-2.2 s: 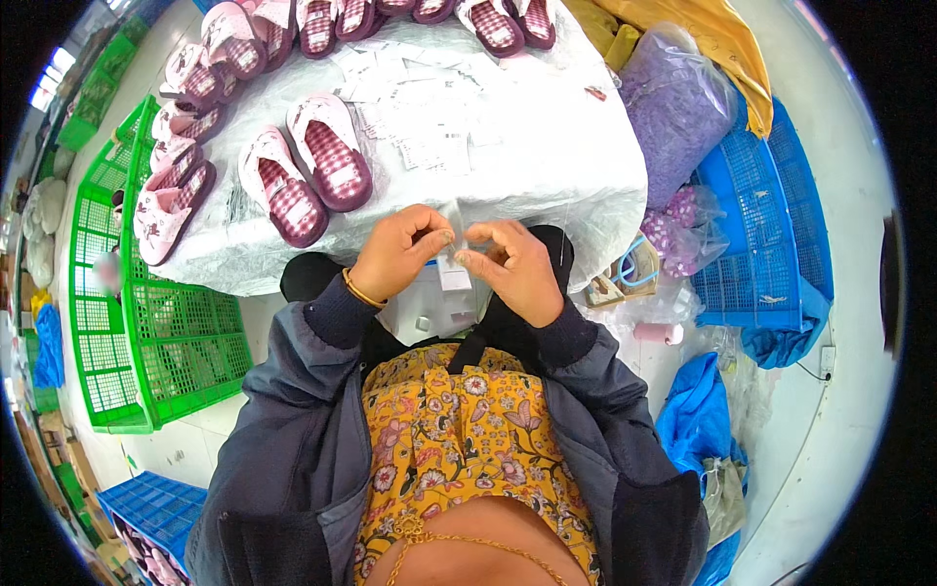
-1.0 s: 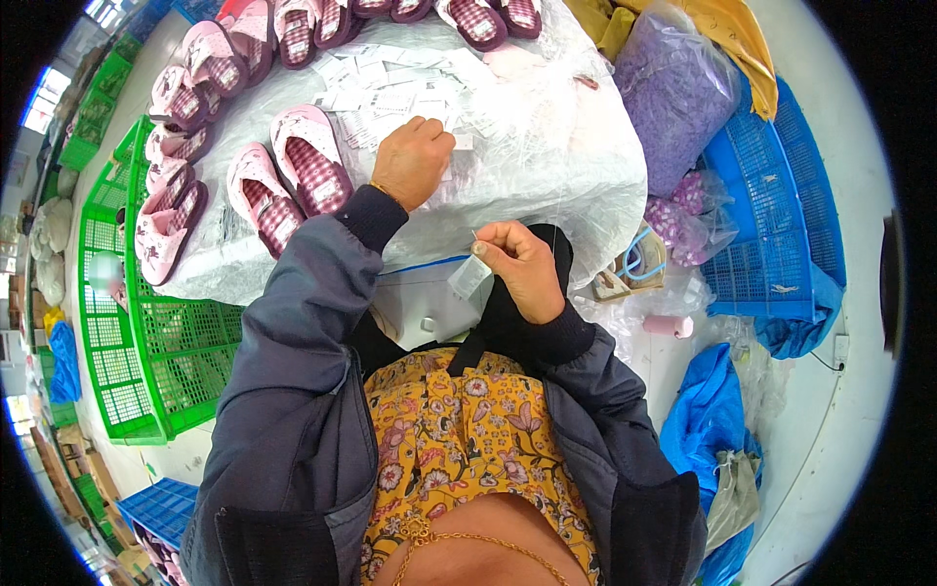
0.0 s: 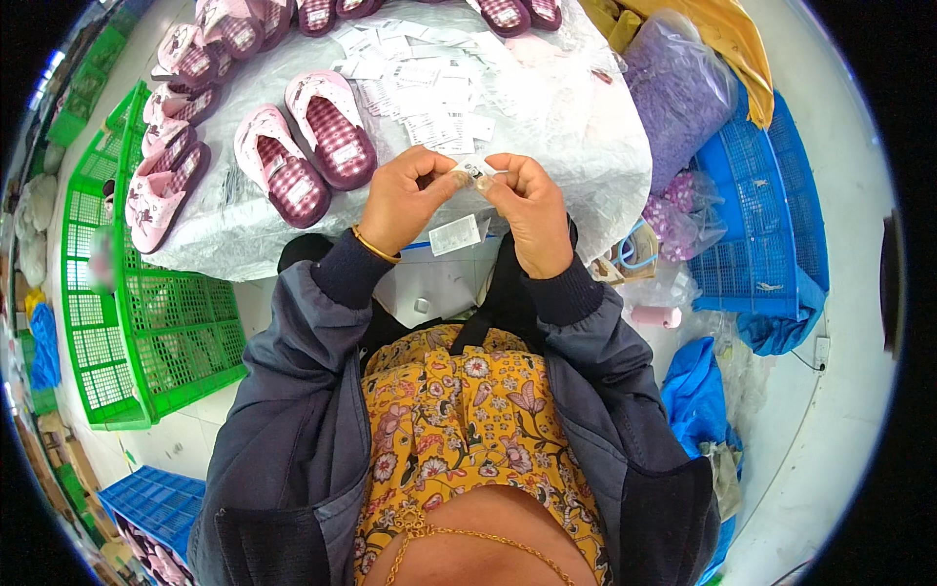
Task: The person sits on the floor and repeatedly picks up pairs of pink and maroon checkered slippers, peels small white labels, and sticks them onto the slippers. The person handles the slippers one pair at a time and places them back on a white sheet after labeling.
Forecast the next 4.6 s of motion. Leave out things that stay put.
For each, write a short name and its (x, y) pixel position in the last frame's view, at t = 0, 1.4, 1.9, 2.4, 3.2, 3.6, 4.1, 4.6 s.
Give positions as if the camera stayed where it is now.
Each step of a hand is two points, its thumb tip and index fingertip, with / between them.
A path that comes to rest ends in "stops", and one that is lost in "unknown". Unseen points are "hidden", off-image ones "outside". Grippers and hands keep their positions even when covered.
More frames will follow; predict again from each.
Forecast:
pink slipper with checkered insole: (331, 129) (330, 132) (340, 127) (341, 127) (341, 129) (341, 127) (336, 127) (310, 121)
paper hang tags on a plastic string: (455, 234) (372, 240) (341, 236) stops
left hand: (459, 180)/(455, 176) (303, 127)/(310, 111) (309, 129)/(314, 126) (317, 126)/(328, 125) (320, 129)/(331, 126) (323, 129)/(328, 128) (317, 130)/(326, 113) (273, 129)/(277, 118)
right hand: (483, 184)/(487, 168) (339, 128)/(338, 130) (334, 145)/(343, 132) (338, 148)/(345, 133) (337, 147)/(346, 136) (329, 140)/(345, 131) (328, 141)/(342, 128) (324, 115)/(321, 114)

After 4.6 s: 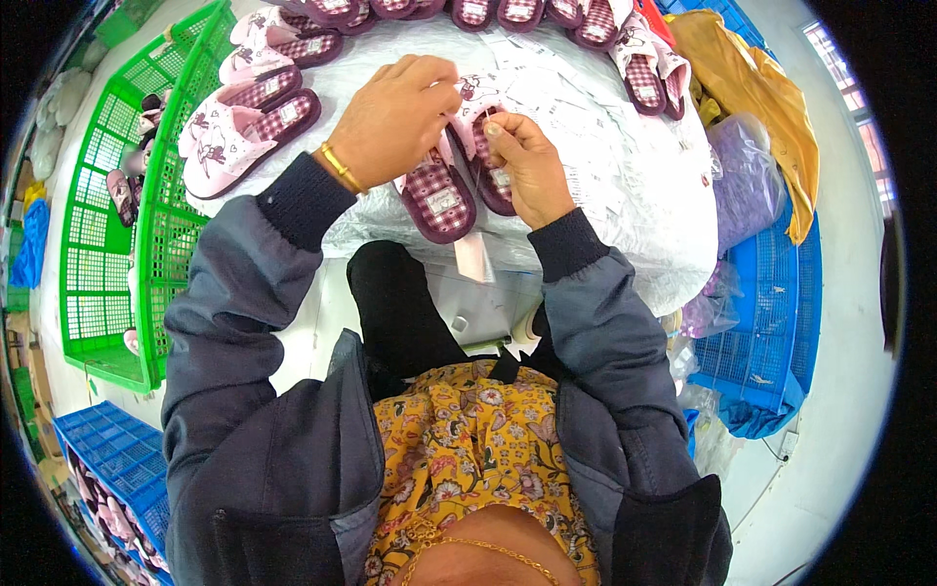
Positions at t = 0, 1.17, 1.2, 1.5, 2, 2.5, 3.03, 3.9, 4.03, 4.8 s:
pink slipper with checkered insole: (426, 176) (425, 181) (425, 181) (424, 181) (424, 181) (427, 174) (428, 178) (408, 140) stops
paper hang tags on a plastic string: (473, 256) (465, 262) (465, 262) (463, 262) (465, 261) (463, 259) (468, 228) (478, 173) (483, 158) (496, 159)
left hand: (437, 121)/(447, 111) (421, 152)/(439, 142) (422, 152)/(438, 142) (422, 152)/(438, 143) (429, 151)/(440, 142) (430, 133)/(438, 123) (431, 129)/(431, 124) (447, 148)/(452, 141) (454, 147)/(459, 143) (478, 162)/(486, 151)
right hand: (490, 129)/(483, 126) (456, 169)/(458, 153) (456, 169)/(458, 153) (455, 173)/(457, 156) (452, 167)/(458, 150) (465, 172)/(478, 160) (472, 243)/(486, 229) (503, 166)/(500, 156) (508, 164)/(503, 153) (499, 166)/(506, 144)

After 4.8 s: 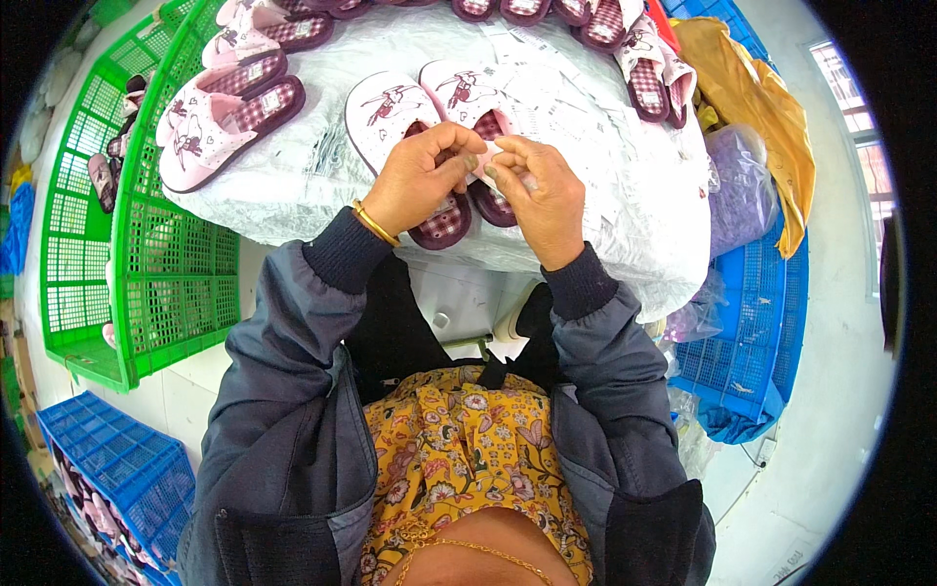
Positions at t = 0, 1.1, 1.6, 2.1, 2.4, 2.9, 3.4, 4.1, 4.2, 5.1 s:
pink slipper with checkered insole: (230, 133) (230, 133) (230, 133) (230, 133) (230, 133) (230, 133) (230, 133) (234, 149) (252, 150) (366, 142)
pink slipper with checkered insole: (224, 86) (224, 86) (224, 86) (224, 86) (224, 86) (224, 86) (224, 86) (228, 81) (270, 63) (442, 126)
left hand: (471, 163)/(480, 152) (477, 167)/(483, 163) (467, 174)/(476, 168) (467, 170)/(472, 165) (359, 135)/(357, 123) (339, 136)/(330, 123) (345, 140)/(337, 131) (230, 192)/(199, 190) (234, 194)/(209, 181) (324, 170)/(311, 146)
right hand: (494, 169)/(503, 146) (490, 177)/(498, 157) (489, 181)/(494, 160) (490, 179)/(496, 161) (495, 159)/(506, 135) (457, 125)/(459, 109) outside (233, 110)/(233, 99) (263, 115)/(265, 97) (613, 364)/(601, 361)

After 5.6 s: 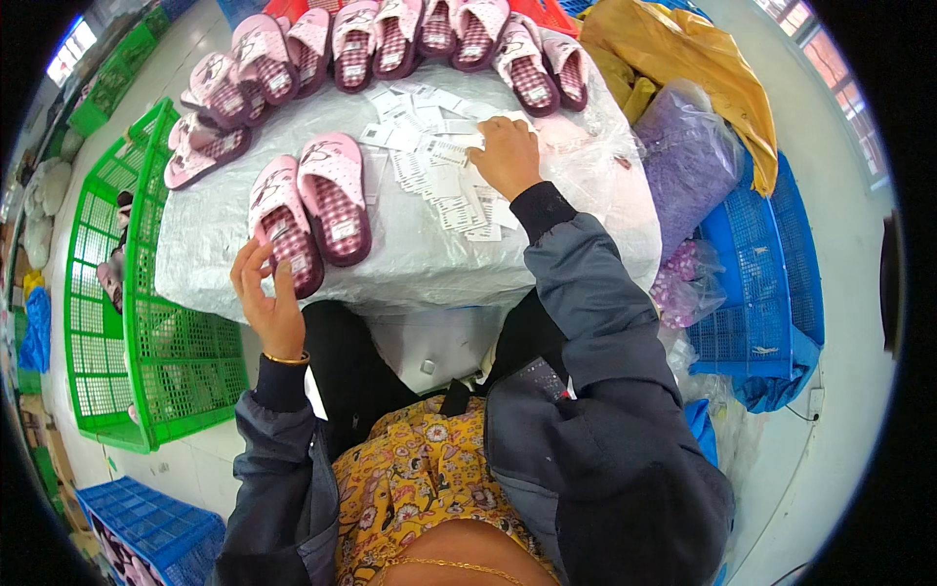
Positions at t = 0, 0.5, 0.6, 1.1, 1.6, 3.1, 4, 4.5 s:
pale pink paper tag: hidden hidden hidden hidden (563, 229) (637, 360) (623, 362) (623, 360)
left hand: (284, 266)/(272, 248) (307, 263)/(296, 247) (306, 264)/(296, 246) (373, 223)/(384, 219) (466, 193)/(472, 201) (565, 307)/(561, 307) (563, 317)/(558, 315) (562, 317)/(558, 316)
right hand: (473, 151)/(487, 132) (519, 141)/(536, 138) (522, 133)/(534, 133) (450, 171)/(450, 166) (554, 299)/(578, 286) (588, 310)/(610, 299) (585, 313)/(604, 306) (586, 313)/(603, 307)

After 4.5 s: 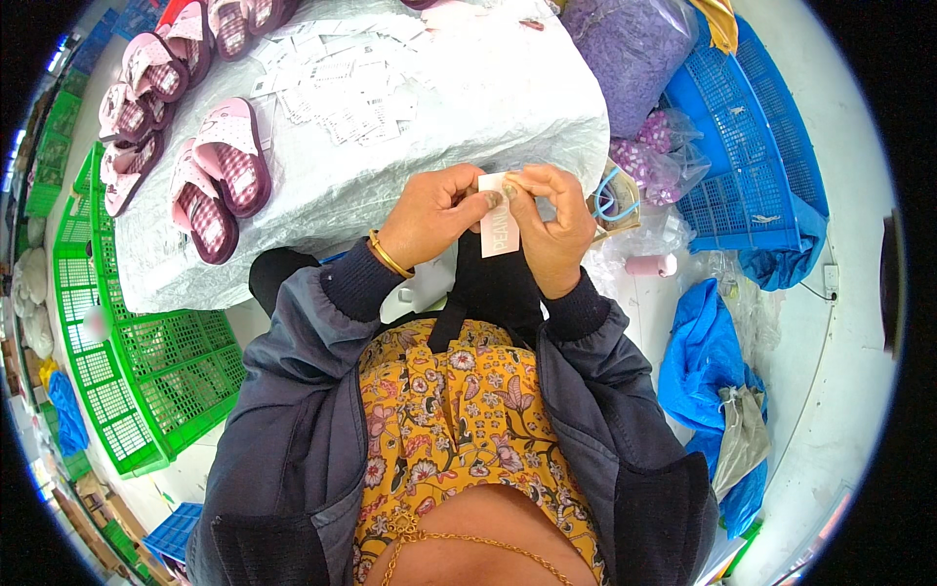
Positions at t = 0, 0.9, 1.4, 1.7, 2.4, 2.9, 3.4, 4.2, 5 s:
pale pink paper tag: (499, 214) (488, 214) (487, 194) (476, 209) (418, 201) (418, 253) (417, 221) (431, 230) (432, 240)
left hand: (488, 200)/(487, 201) (489, 204)/(491, 196) (480, 212)/(485, 199) (470, 219)/(469, 209) (405, 197)/(398, 195) (406, 210)/(399, 204) (312, 92)/(322, 59) (320, 97)/(321, 80) (299, 87)/(313, 75)
right hand: (513, 188)/(529, 175) (505, 190)/(512, 179) (495, 198)/(499, 184) (487, 207)/(490, 197) (518, 212)/(536, 169) (424, 222)/(421, 200) (413, 202)/(410, 204) (443, 210)/(437, 210) (449, 206)/(443, 208)

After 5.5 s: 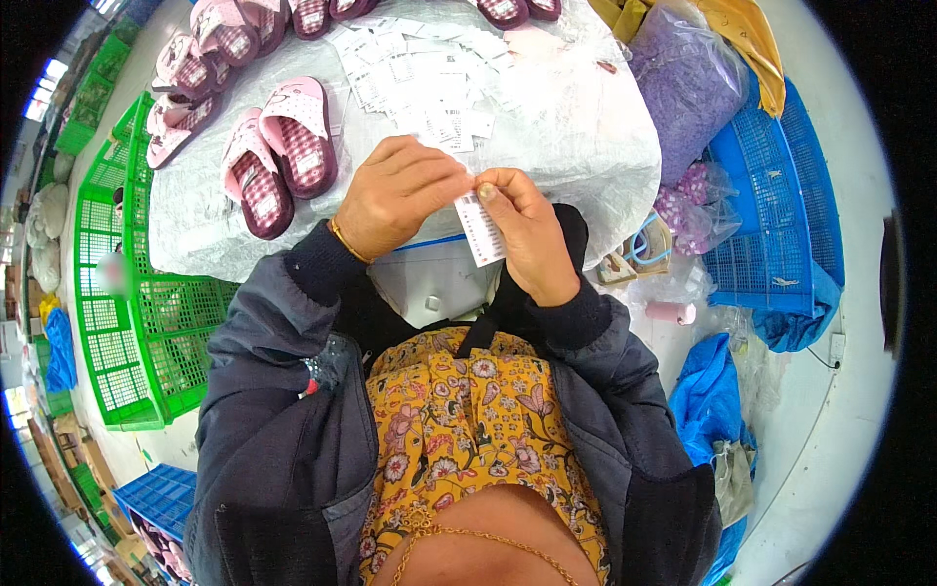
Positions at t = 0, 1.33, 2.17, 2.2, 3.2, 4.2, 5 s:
pale pink paper tag: hidden hidden hidden hidden (494, 268) (469, 230) hidden
white barcode tag: (479, 227) (456, 248) (454, 245) (449, 247) (472, 223) (447, 205) (463, 211)
narrow white paper label: hidden hidden hidden hidden hidden (398, 90) (450, 184)
left hand: (440, 192)/(463, 175) (450, 218)/(452, 215) (452, 225)/(454, 222) (451, 224)/(455, 223) (362, 116)/(371, 96) (369, 84)/(354, 86) (409, 200)/(400, 190)
right hand: (486, 189)/(476, 186) (470, 207)/(470, 195) (470, 229)/(470, 216) (468, 232)/(469, 220) (490, 227)/(487, 218) (486, 186)/(486, 169) (490, 189)/(482, 182)

